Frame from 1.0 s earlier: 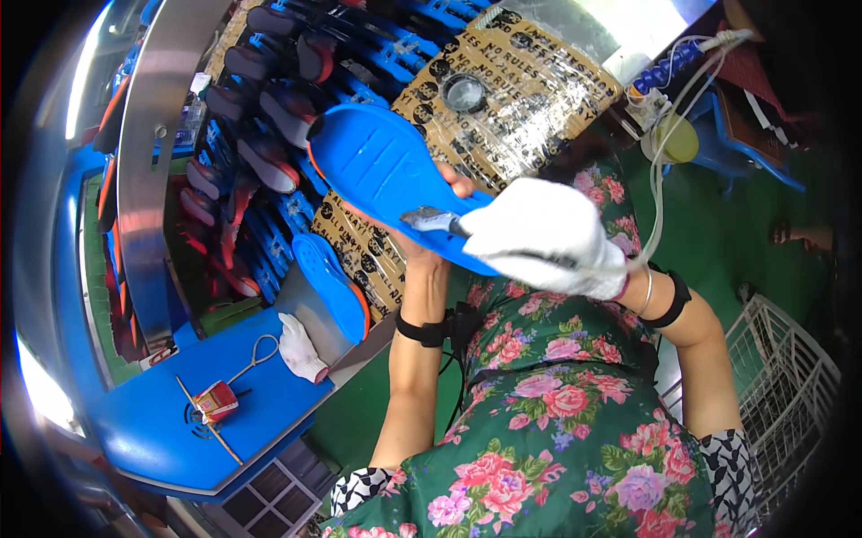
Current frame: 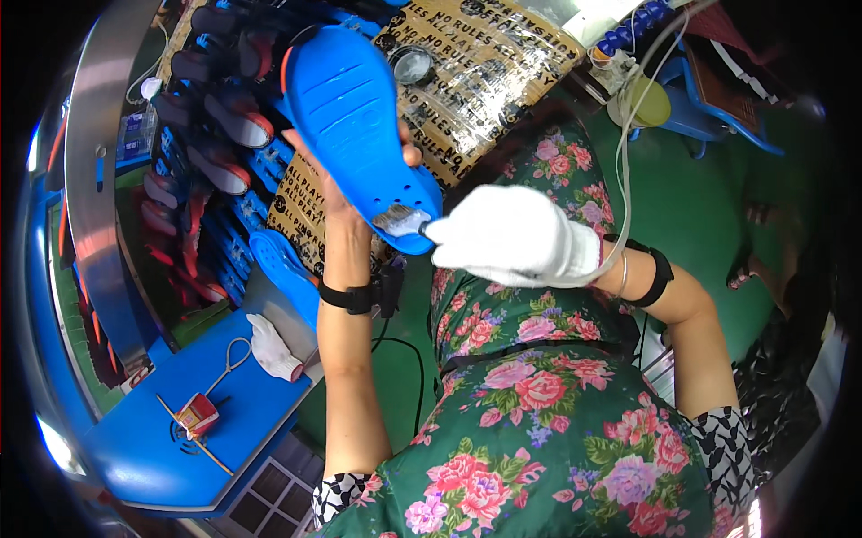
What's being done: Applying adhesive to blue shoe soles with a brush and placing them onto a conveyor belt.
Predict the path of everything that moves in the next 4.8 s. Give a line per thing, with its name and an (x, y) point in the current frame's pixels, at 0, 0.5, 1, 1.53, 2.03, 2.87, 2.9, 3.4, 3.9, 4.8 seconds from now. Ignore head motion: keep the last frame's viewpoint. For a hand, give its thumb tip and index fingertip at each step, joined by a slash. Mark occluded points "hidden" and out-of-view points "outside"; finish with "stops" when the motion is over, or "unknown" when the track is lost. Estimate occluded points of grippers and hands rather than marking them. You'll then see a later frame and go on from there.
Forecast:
blue shoe sole with orange edge: (361, 141) (416, 137) (370, 154) (408, 184) (409, 166) (336, 145) (333, 142) (334, 124) (374, 111) (392, 120)
glue brush with feed tube: (435, 231) (452, 235) (472, 152) (448, 151) (401, 185) (407, 161) (404, 172) (436, 230) (433, 232) (453, 126)
left hand: (273, 147)/(374, 90) (326, 103)/(426, 98) (324, 176)/(336, 138) (367, 220)/(440, 165) (379, 201)/(431, 157) (310, 181)/(380, 103) (308, 180)/(378, 102) (287, 171)/(386, 91) (309, 143)/(395, 86) (349, 146)/(419, 109)
right hand: (464, 260)/(439, 256) (469, 251)/(457, 249) (489, 148)/(476, 134) (462, 164)/(447, 132) (434, 211)/(400, 198) (437, 213)/(418, 192) (438, 214)/(419, 197) (453, 248)/(438, 234) (466, 256)/(439, 257) (471, 143)/(458, 127)

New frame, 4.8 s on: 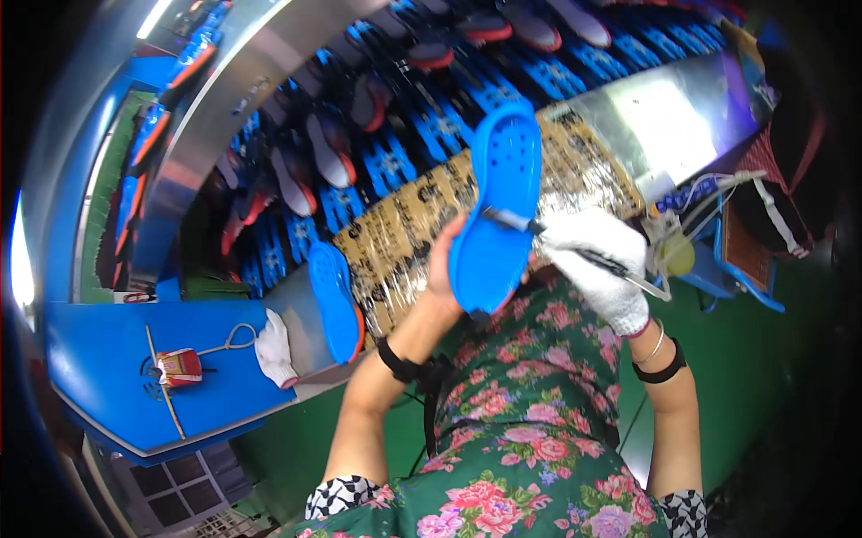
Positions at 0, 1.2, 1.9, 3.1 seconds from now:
blue shoe sole with orange edge: (496, 208) outside stops
blue shoe sole with orange edge: (335, 301) (335, 301) (325, 308) (263, 134)
glue brush with feed tube: (550, 234) (556, 223) (548, 217) (564, 209)
left hand: (454, 213)/(515, 208) outside/(160, 26) (360, 289)/(298, 258) (362, 253)/(249, 200)
right hand: (556, 251)/(554, 236) (565, 225)/(562, 209) (561, 219)/(559, 203) (577, 212)/(575, 195)

